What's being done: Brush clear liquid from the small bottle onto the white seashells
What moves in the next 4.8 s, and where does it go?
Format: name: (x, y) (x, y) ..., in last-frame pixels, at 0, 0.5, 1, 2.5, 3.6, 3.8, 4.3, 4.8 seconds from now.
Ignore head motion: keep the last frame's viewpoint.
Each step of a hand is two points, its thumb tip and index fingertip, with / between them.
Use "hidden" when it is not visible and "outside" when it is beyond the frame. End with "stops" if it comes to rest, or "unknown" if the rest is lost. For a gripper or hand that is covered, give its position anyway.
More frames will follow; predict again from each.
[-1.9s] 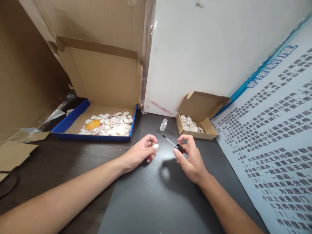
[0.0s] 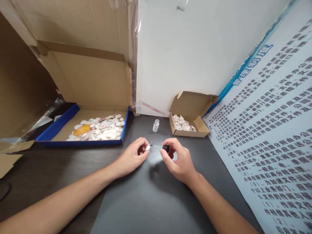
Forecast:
left hand: (150, 151)/(147, 152) (152, 149)/(148, 150) (151, 149)/(148, 150) (154, 147)/(150, 150) (152, 146)/(148, 149) (153, 147)/(149, 149) (153, 146)/(148, 147) (149, 144)/(146, 147)
right hand: (161, 151)/(162, 148) (162, 150)/(163, 147) (162, 150)/(162, 147) (164, 145)/(166, 144) (164, 147)/(167, 143) (162, 149)/(163, 146) stops

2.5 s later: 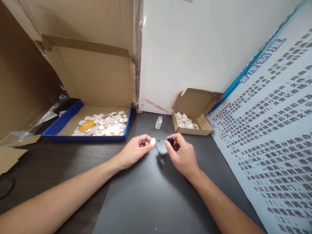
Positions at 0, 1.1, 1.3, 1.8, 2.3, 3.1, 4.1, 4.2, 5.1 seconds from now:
small brush with black cap: (167, 142) (168, 139) (163, 142) (162, 143) (164, 141) (163, 142) (161, 145) (161, 143) (159, 147)
left hand: (157, 144)/(153, 146) (156, 143)/(151, 146) (156, 143)/(152, 145) (156, 142)/(151, 144) (153, 141)/(149, 143) (152, 140)/(149, 142) (151, 140)/(147, 142) stops
right hand: (167, 142)/(169, 141) (167, 143)/(170, 140) (165, 146)/(166, 143) (164, 147)/(165, 144) (165, 146)/(164, 143) (165, 146)/(164, 143) (162, 148)/(160, 146) (163, 147)/(161, 146) (158, 151)/(156, 150)

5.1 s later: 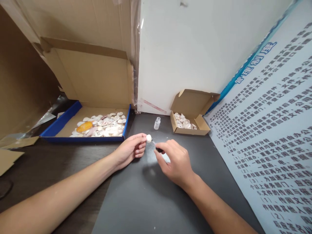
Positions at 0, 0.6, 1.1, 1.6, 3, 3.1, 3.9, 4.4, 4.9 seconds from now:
right hand: (157, 151)/(155, 151) (156, 151)/(156, 151) (156, 151)/(156, 152) (158, 150)/(158, 149) (159, 149)/(160, 147) (160, 149)/(160, 147) (156, 150)/(157, 148) (159, 148)/(161, 151) (159, 150)/(159, 151)

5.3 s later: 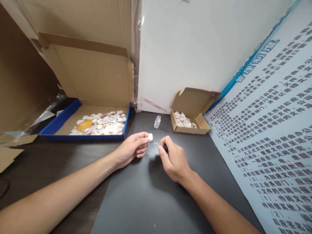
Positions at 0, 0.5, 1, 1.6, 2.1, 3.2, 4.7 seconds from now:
small white seashell: (150, 137) (151, 139) (148, 139) (147, 141) (148, 142) (151, 146) (149, 145)
left hand: (152, 139)/(149, 141) (153, 141)/(149, 142) (148, 143)/(146, 141) (147, 144)/(145, 143) (147, 146)/(146, 145) (151, 148)/(149, 150) (148, 148)/(147, 147)

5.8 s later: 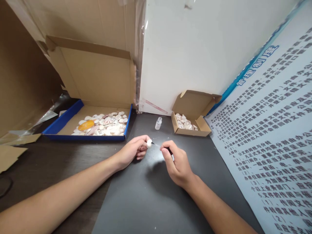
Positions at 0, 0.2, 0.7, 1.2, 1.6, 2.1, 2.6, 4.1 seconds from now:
right hand: (163, 149)/(161, 153) (160, 150)/(159, 154) (164, 147)/(162, 153) (161, 150)/(159, 155) (160, 151)/(159, 156) (163, 149)/(162, 155) (165, 145)/(165, 148) (165, 146)/(166, 146)

